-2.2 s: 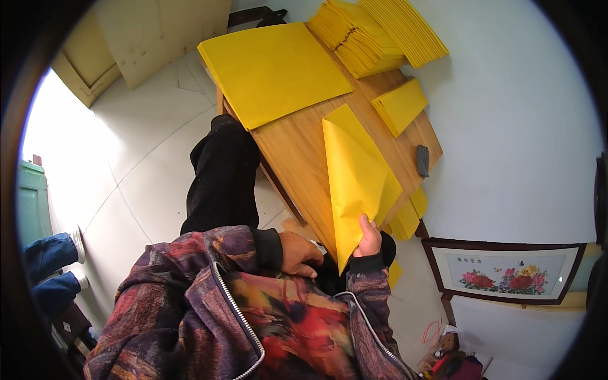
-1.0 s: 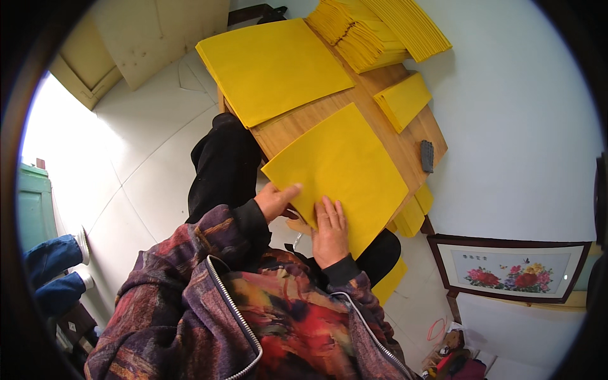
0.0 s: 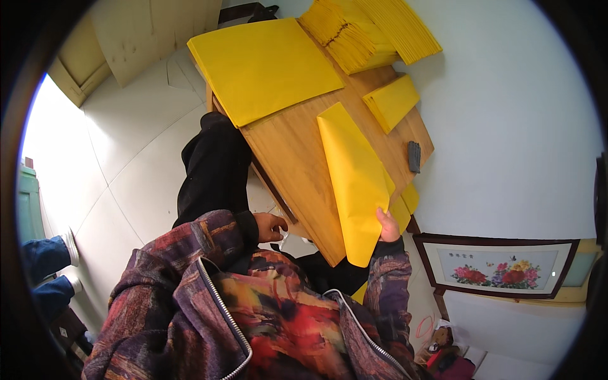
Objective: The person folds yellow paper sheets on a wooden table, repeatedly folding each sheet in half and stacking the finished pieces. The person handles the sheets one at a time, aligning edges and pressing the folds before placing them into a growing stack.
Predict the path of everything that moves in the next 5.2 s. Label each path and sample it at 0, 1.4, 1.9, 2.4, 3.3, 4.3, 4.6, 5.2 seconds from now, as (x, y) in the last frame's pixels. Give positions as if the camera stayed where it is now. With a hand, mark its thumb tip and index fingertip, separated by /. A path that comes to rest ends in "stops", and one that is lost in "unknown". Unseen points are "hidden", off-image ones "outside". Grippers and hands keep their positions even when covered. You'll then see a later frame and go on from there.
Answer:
thin bunch of yellow paper sheets: (355, 180) (336, 173) (344, 174) (339, 173) stops
left hand: (279, 238)/(283, 230) (276, 195)/(275, 209) (298, 201)/(309, 187) (287, 194)/(301, 178) (287, 199)/(300, 178) (284, 227)/(315, 206) unknown
right hand: (377, 208)/(367, 197) (328, 219)/(343, 200) (333, 217)/(341, 204) (347, 225)/(359, 215) (329, 228)/(341, 214) (328, 256)/(358, 211) (326, 258)/(354, 211) (322, 259)/(349, 211)

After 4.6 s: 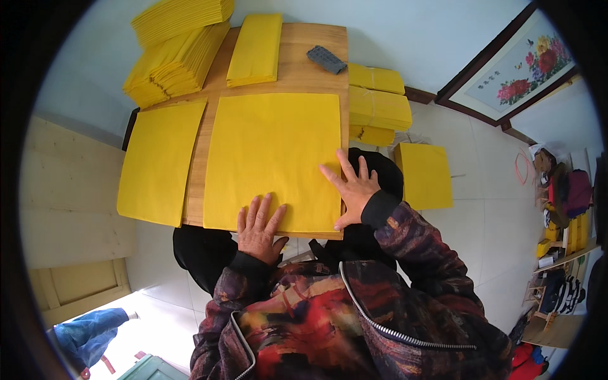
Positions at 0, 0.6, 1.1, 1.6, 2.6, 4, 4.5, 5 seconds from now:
right hand: (342, 228)/(323, 168) (341, 230)/(321, 172) (337, 146)/(336, 123) (339, 153)/(341, 138) (353, 192)/(351, 185) (350, 213)/(341, 167) (347, 217)/(325, 162) (343, 223)/(321, 166)

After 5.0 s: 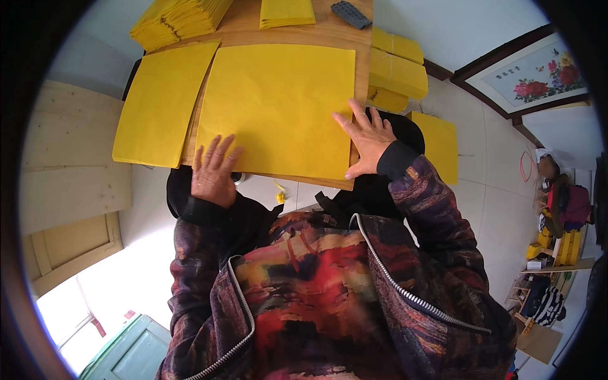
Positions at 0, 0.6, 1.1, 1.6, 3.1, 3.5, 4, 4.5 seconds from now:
thin bunch of yellow paper sheets: (275, 106) (276, 106) (277, 105) (277, 107) (277, 116) (279, 115) (284, 117) (286, 118)
thick stack of unfolded yellow paper: (163, 103) (163, 103) (163, 103) (163, 103) (165, 107) (161, 112) (150, 122) (171, 106)
left hand: (226, 177)/(240, 148) (265, 196)/(269, 155) (266, 187)/(265, 149) (255, 180)/(255, 140) (172, 155)/(166, 153) (144, 168)/(137, 160) (125, 172)/(122, 159) (129, 137)/(124, 130)
right hand: (352, 177)/(336, 115) (351, 179)/(332, 113) (350, 181)/(331, 113) (347, 181)/(335, 126) (341, 188)/(333, 150) (341, 188)/(334, 151) (343, 190)/(342, 156) (339, 190)/(347, 156)

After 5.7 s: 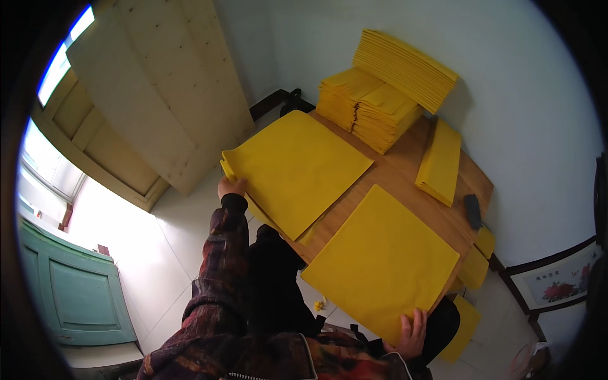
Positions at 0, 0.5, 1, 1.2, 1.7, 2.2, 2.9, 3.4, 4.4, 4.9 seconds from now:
thin bunch of yellow paper sheets: (382, 262) (382, 262) (387, 265) (387, 265) (386, 272) (389, 267) (383, 263) (381, 256) (379, 263) (374, 278)
left hand: (241, 180)/(235, 179) (229, 177)/(214, 171) (323, 292)/(344, 275) (311, 272)/(327, 266) (308, 267)/(316, 265) (326, 281)/(341, 268) (346, 306)/(354, 289) (353, 299)/(354, 280) (356, 285)/(363, 275) (368, 281)/(376, 276)
right hand: (386, 335)/(406, 317) (386, 334)/(405, 314) (382, 335)/(399, 311) (383, 336)/(398, 314) (386, 339)/(400, 319) (378, 320)/(378, 319) (359, 305)/(370, 301) (363, 299)/(374, 289) (377, 305)/(387, 291) (373, 317)/(379, 299)

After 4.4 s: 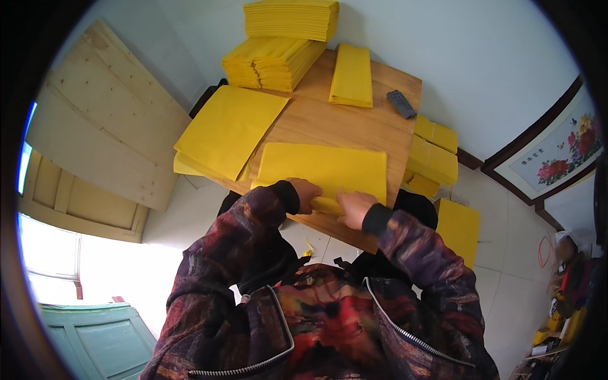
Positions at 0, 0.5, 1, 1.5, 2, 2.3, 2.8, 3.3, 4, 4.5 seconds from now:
thin bunch of yellow paper sheets: (323, 180) (322, 195) (311, 190) (316, 203) (306, 193) (300, 198) (317, 191) (306, 180) (303, 180) (310, 181)
left hand: (311, 210)/(315, 198) (320, 201)/(325, 193) (317, 209)/(319, 197) (312, 217)/(323, 207) (316, 207)/(324, 197) (311, 210)/(316, 203) (314, 194)/(319, 189) (289, 182)/(315, 173) (312, 184)/(324, 184) (322, 186)/(328, 186)
right hand: (339, 221)/(344, 205) (336, 231)/(338, 215) (344, 230)/(347, 210) (351, 224)/(355, 199) (346, 233)/(347, 214) (346, 230)/(353, 205) (339, 232)/(345, 214) (325, 241)/(325, 230) (326, 260)/(317, 249) (330, 255)/(323, 250)

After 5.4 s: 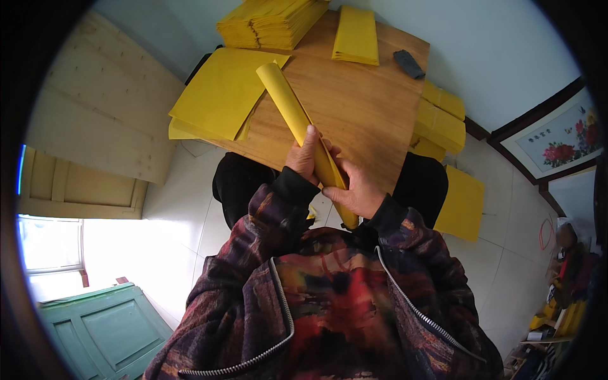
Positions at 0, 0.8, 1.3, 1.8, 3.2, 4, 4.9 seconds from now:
thin bunch of yellow paper sheets: (310, 141) (321, 142) (344, 128) (340, 124) (339, 124) (342, 121) (345, 119)
left hand: (308, 126)/(319, 136) (326, 132)/(339, 135) (330, 187)/(332, 179) (327, 190)/(327, 164) (341, 213)/(353, 187) (333, 204)/(348, 184) (299, 160)/(303, 134)
right hand: (323, 192)/(327, 168) (344, 167)/(338, 164) (380, 113)/(376, 111) (380, 82)/(376, 80) (378, 83)/(372, 74) (366, 157)/(359, 145) (363, 160)/(359, 134)

